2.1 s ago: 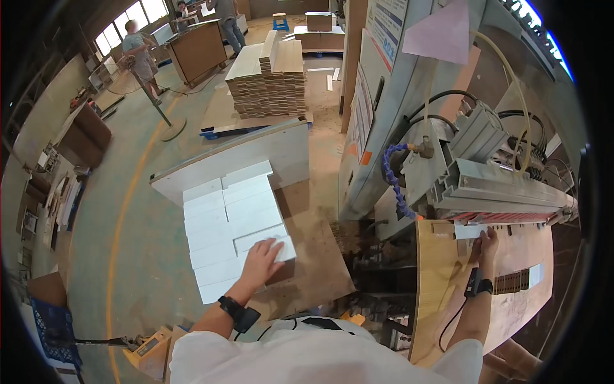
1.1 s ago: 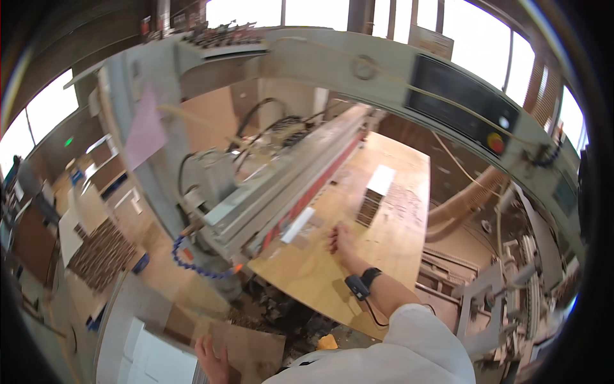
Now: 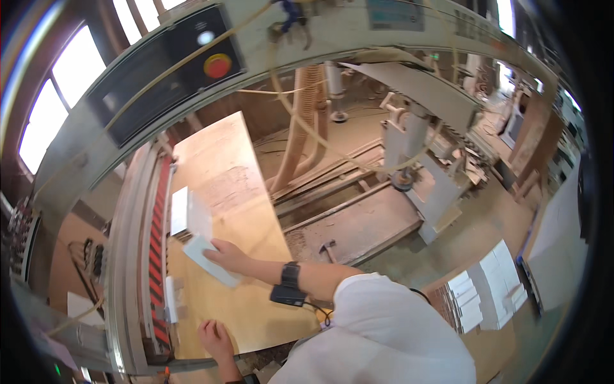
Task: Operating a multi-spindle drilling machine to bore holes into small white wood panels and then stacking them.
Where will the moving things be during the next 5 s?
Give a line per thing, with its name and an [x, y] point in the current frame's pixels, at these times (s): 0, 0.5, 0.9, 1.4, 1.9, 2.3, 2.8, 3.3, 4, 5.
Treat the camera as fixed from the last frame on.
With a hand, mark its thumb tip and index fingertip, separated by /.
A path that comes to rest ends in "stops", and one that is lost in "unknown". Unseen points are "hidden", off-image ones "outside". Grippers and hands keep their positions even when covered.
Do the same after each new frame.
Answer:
small white wood panel: [171, 299] [171, 299] [171, 299] [177, 288] [184, 306] [235, 373] outside outside hidden hidden
small white wood panel: [211, 261] [234, 284] [228, 285] [226, 283] [195, 282] [172, 288] [174, 297] stops
small white wood panel: [179, 210] [179, 210] [179, 210] [179, 210] [179, 210] [179, 210] [179, 210] [179, 210] [179, 210] [196, 269]
left hand: [221, 327]/[215, 324] [229, 323]/[221, 320] [194, 283]/[192, 285] [184, 276]/[182, 273] [210, 294]/[195, 284] [261, 361]/[235, 348] outside outside outside [224, 317]/[216, 316]
right hand: [203, 253]/[203, 247] [235, 266]/[230, 263] [235, 268]/[231, 249] [238, 262]/[235, 250] [209, 255]/[207, 246] [181, 265]/[181, 254] [186, 255]/[181, 250] [204, 252]/[202, 250] [206, 262]/[207, 263] [215, 266]/[212, 262]

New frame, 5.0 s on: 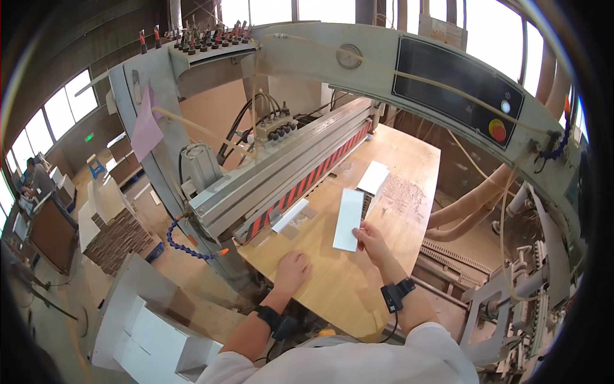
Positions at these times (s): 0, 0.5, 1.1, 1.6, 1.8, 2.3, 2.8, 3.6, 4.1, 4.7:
small white wood panel: [290, 215] [290, 215] [287, 218] [298, 219] [302, 253] [236, 351] [218, 355] hidden hidden hidden
small white wood panel: [348, 220] [345, 239] [336, 251] [339, 244] [322, 226] [288, 215] stops
small white wood panel: [373, 177] [373, 177] [373, 177] [373, 177] [373, 177] [373, 177] [373, 177] [373, 177] [387, 178] [335, 230]
left hand: [309, 267]/[306, 260] [308, 267]/[304, 260] [315, 218]/[314, 214] [315, 224]/[316, 208] [318, 263]/[317, 238] [255, 357]/[239, 338] [235, 347]/[225, 336] [233, 352]/[229, 350] [267, 297]/[260, 285] [318, 267]/[314, 256]
right hand: [354, 232]/[353, 227] [342, 247]/[342, 245] [343, 247]/[354, 230] [354, 238]/[358, 229] [340, 219]/[344, 210] [301, 207]/[306, 197] [340, 207]/[342, 196] [330, 213]/[329, 213] [392, 187]/[406, 181] [341, 246]/[340, 237]

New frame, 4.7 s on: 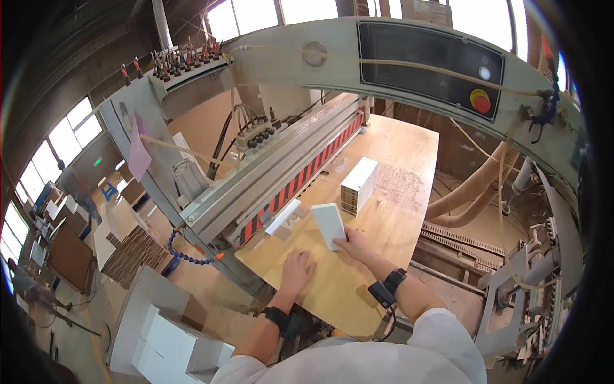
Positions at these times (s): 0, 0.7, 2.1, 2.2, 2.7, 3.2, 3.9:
small white wood panel: [282, 217] [282, 217] [288, 224] [289, 236] [243, 339] [248, 353] [233, 360]
small white wood panel: [329, 227] [341, 223] [328, 229] [321, 215] [285, 216] stops
left hand: [314, 264]/[309, 254] [303, 227]/[302, 223] [307, 229]/[299, 212] [314, 243]/[307, 222] [263, 344]/[246, 327] [265, 354]/[251, 340] [245, 351]/[240, 345]
right hand: [335, 241]/[334, 232] [342, 238]/[345, 231] [340, 231]/[353, 209] [334, 216]/[347, 196] [295, 213]/[306, 198] [300, 211]/[308, 189] [338, 217]/[336, 215]

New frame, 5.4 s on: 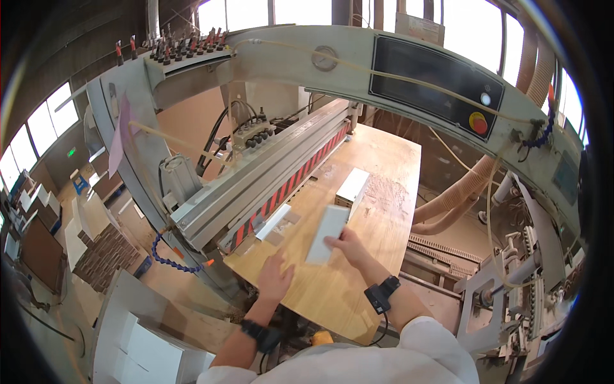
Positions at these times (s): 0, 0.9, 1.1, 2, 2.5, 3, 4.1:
small white wood panel: [272, 222] [272, 222] [269, 224] [287, 265] [233, 360] [217, 372] hidden
small white wood panel: [327, 235] [345, 243] [341, 247] [325, 235] [277, 218] [270, 222] [270, 222]
left hand: [290, 268]/[282, 255] [297, 239]/[293, 234] [296, 223]/[293, 219] [308, 275]/[306, 250] [257, 363]/[239, 345] [231, 363]/[227, 353] [277, 291]/[269, 277]
right hand: [329, 235]/[328, 225] [354, 237]/[354, 236] [351, 239]/[348, 235] [343, 221]/[343, 220] [290, 205]/[292, 202] [310, 215]/[311, 208] [352, 193]/[369, 187]

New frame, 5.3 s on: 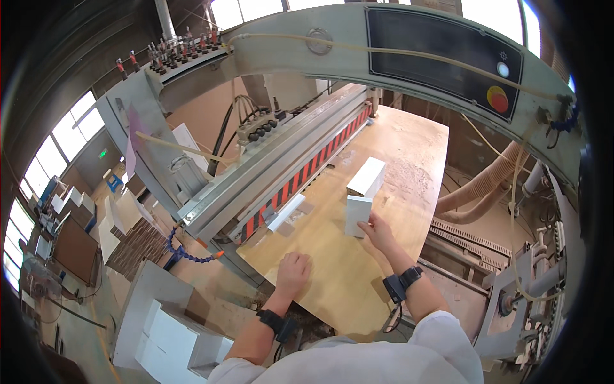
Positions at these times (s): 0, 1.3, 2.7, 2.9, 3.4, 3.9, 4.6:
small white wood panel: [286, 212] [298, 215] [227, 357] [224, 357] hidden hidden hidden
small white wood panel: [358, 216] [353, 233] [287, 212] stops
small white wood panel: [366, 176] [366, 176] [366, 176] [366, 176] [366, 176] [375, 174] [337, 236]
left hand: [310, 265]/[310, 258] [318, 216]/[319, 202] [245, 354]/[239, 338] [243, 352]/[241, 343] [245, 349]/[234, 335] [289, 285]/[282, 270] [308, 266]/[305, 259]
right hand: [361, 224]/[363, 214] [370, 212]/[374, 205] [332, 209]/[333, 205] [330, 211]/[332, 207] [329, 208]/[332, 203] [377, 187]/[386, 183] [332, 248]/[333, 238]

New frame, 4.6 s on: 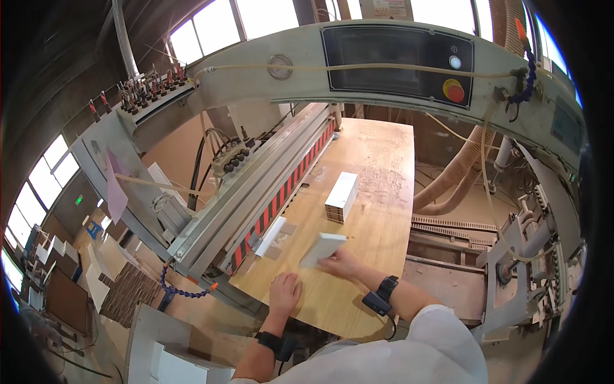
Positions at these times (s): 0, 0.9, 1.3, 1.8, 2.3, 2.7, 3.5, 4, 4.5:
small white wood panel: [271, 236] [267, 243] [275, 241] [276, 333] [255, 377] [251, 378] [249, 383] hidden hidden
small white wood panel: [322, 251] [327, 247] [325, 250] [283, 233] [290, 223] [281, 232] [273, 234] stops
left hand: [300, 284]/[296, 278] [294, 224]/[292, 219] [305, 231]/[302, 220] [303, 336]/[291, 312] [275, 376]/[259, 362] [275, 375]/[262, 359] [266, 376]/[254, 365] [255, 376]/[251, 373] [255, 346]/[243, 335]
right hand: [320, 262]/[318, 253] [330, 248]/[331, 245] [336, 245]/[340, 230] [293, 225]/[300, 214] [293, 216]/[295, 206] [295, 214]/[301, 202] [299, 216]/[302, 207] [308, 232]/[307, 229] [351, 195]/[363, 192]

